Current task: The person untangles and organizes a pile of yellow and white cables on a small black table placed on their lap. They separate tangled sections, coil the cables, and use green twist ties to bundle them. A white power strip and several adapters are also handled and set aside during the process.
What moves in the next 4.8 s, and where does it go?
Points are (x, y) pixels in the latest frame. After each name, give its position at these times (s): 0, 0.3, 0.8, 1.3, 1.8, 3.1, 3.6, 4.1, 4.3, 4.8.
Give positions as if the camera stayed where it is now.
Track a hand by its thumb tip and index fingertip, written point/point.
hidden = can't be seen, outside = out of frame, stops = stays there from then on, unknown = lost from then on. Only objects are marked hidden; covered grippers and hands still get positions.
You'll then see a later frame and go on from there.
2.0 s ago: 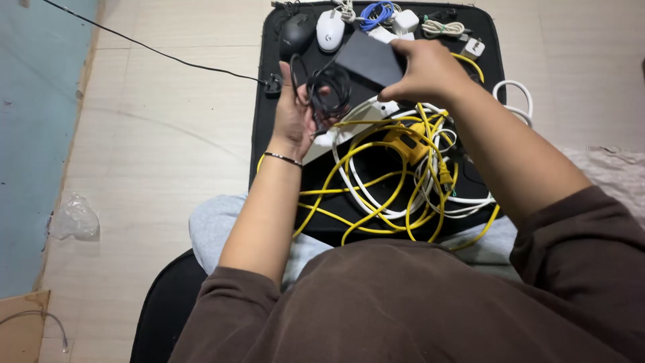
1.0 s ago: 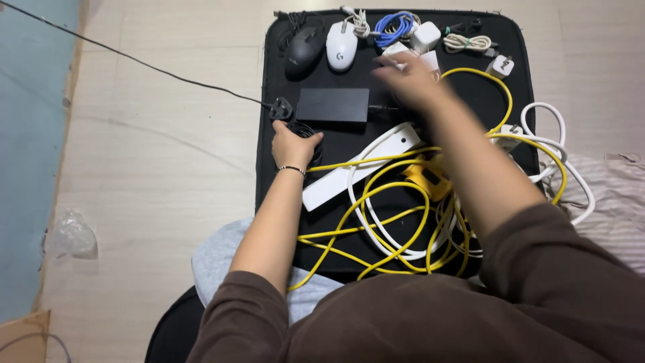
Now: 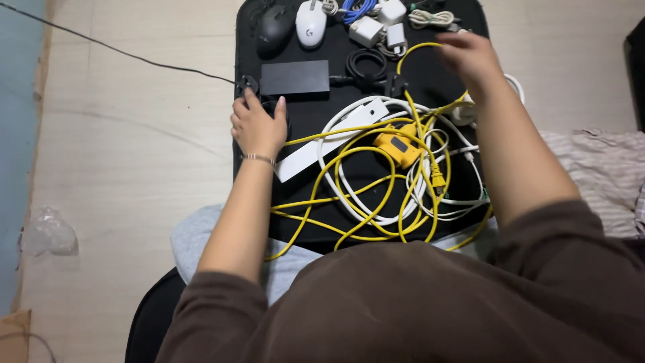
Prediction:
white power strip: (332, 140) (332, 140) (332, 140) (332, 140) (339, 145) (441, 36) (454, 57) (459, 59) (430, 52) (331, 140)
yellow extension cord: (388, 169) (390, 170) (399, 179) (413, 184) (430, 223) (430, 223) (403, 181) (411, 177) (409, 179) (432, 214)
left hand: (282, 101)/(246, 89) (364, 168)/(354, 147) (357, 201)/(372, 182) (358, 182)/(355, 154) (334, 160)/(326, 151) (374, 175)/(328, 147) (347, 156)/(362, 103) (387, 143)/(392, 112) (364, 150)/(381, 120) (306, 169)/(253, 139)
right hand: (443, 50)/(439, 40) (402, 176)/(404, 154) (419, 187)/(414, 170) (391, 174)/(399, 149) (368, 133)/(373, 112) (403, 60)/(408, 37) (433, 42)/(423, 37) (433, 61)/(430, 32) (415, 79)/(409, 45) (389, 151)/(352, 125)

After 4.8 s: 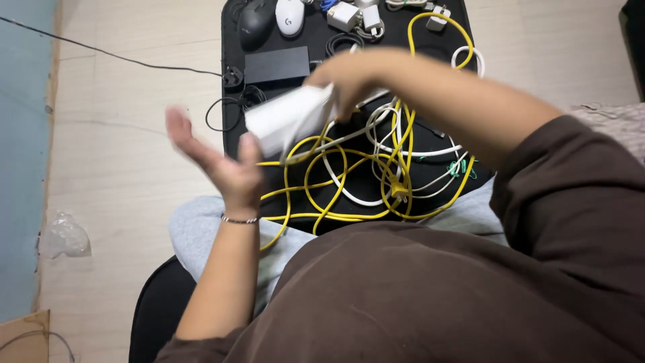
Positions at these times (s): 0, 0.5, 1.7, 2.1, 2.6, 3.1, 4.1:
white power strip: (290, 117) (319, 121) stops
short thin black cable: hidden (419, 108) (388, 82) (350, 102) (335, 110) (346, 114) (340, 107)
left hand: (256, 142)/(195, 113) (304, 111)/(297, 120) (351, 112)/(367, 120) (342, 107)/(351, 91) (322, 94)/(319, 74) (337, 107)/(333, 89) (341, 115)/(352, 104)
right hand: (346, 121)/(308, 100) (416, 94)/(416, 93) (415, 57)/(414, 70) (371, 114)/(364, 123) (381, 140)/(360, 135) (359, 126)/(351, 115) (353, 126)/(377, 83)

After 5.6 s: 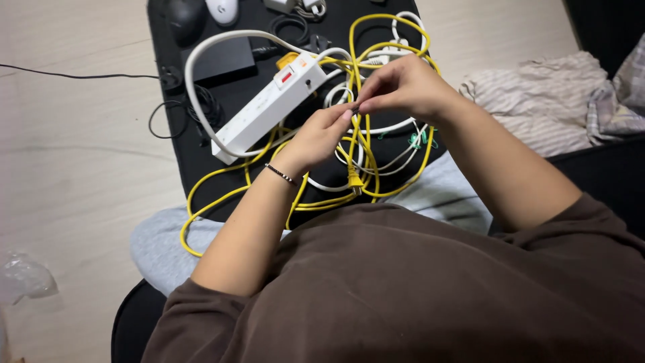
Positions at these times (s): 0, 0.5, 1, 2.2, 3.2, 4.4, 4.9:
short thin black cable: (353, 107) (342, 123) (343, 121) (311, 99) (301, 112) (333, 124) (339, 112)
green elastic tie: hidden hidden (353, 111) (357, 80) (318, 118) (340, 128) (342, 109)
left hand: (351, 115)/(358, 108) (339, 128)/(342, 120) (342, 122)/(348, 118) (317, 113)/(314, 106) (310, 104)/(293, 91) (342, 137)/(341, 106) (331, 112)/(332, 113)
right hand: (368, 109)/(364, 101) (390, 138)/(386, 136) (356, 115)/(355, 116) (347, 94)/(343, 68) (324, 135)/(305, 119) (346, 118)/(340, 127) (348, 134)/(333, 131)

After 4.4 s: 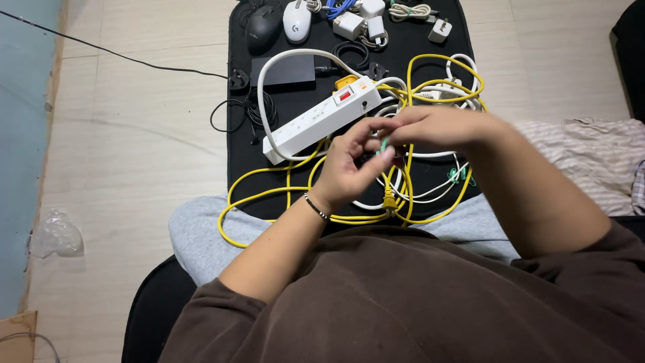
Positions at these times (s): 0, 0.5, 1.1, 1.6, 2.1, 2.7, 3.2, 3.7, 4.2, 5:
short thin black cable: (381, 141) (389, 130) (383, 112) (376, 123) (353, 109) (347, 127) (360, 147) (372, 114) (394, 42) (405, 16)
green elastic tie: (384, 146) (392, 128) (388, 122) (382, 129) (367, 126) (381, 132) (373, 141) (369, 119) (399, 40) (410, 15)
left hand: (392, 155)/(395, 125) (382, 130)/(381, 131) (376, 106)/(381, 112) (369, 111)/(374, 118) (346, 106)/(350, 114) (363, 110)/(361, 107) (370, 147)/(364, 131) (366, 128)/(366, 118) (334, 109)/(321, 79) (336, 97)/(336, 86)
right hand: (392, 137)/(384, 145) (394, 153)/(379, 148) (397, 146)/(394, 131) (393, 147)/(390, 135) (389, 158)/(390, 145) (458, 110)/(378, 103) (377, 142)/(372, 139) (379, 124)/(376, 104) (411, 31)/(426, 12) outside

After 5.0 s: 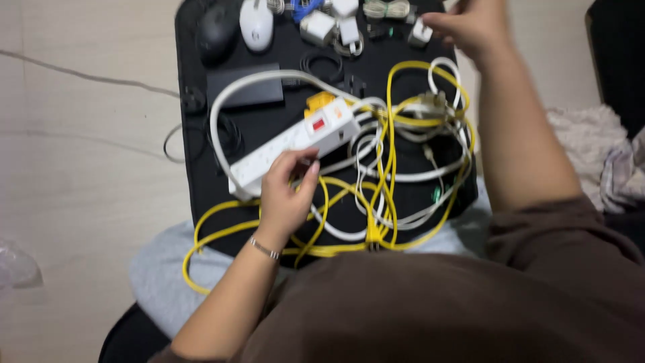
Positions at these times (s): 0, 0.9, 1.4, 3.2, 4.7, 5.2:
thin white USB cable: (398, 187) (400, 180) (381, 135) (264, 120) (348, 134) (349, 191)
left hand: (315, 165)/(315, 151) (336, 208)/(337, 196) (375, 207)/(380, 208) outside (336, 228)/(340, 223) (366, 207)/(351, 196)
right hand: (423, 20)/(439, 15) (417, 217)/(408, 209) (403, 155)/(402, 149) (533, 93)/(527, 97) (390, 167)/(365, 169) (343, 201)/(340, 200)

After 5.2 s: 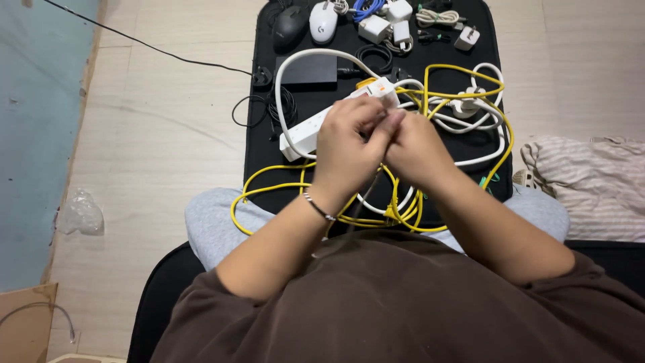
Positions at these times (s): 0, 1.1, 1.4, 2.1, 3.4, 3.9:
thin white USB cable: (377, 161) (361, 129) (398, 134) (392, 133) (359, 119) (391, 121)
left hand: (397, 109)/(384, 107) (327, 76)/(347, 78) (396, 143)/(391, 157) (382, 125)/(383, 149) (345, 84)/(367, 95) (377, 108)/(373, 135)
right hand: (374, 130)/(372, 132) (375, 157)/(375, 169) (388, 118)/(388, 111) (388, 141)/(388, 141) (381, 144)/(385, 137) (393, 129)/(390, 130)

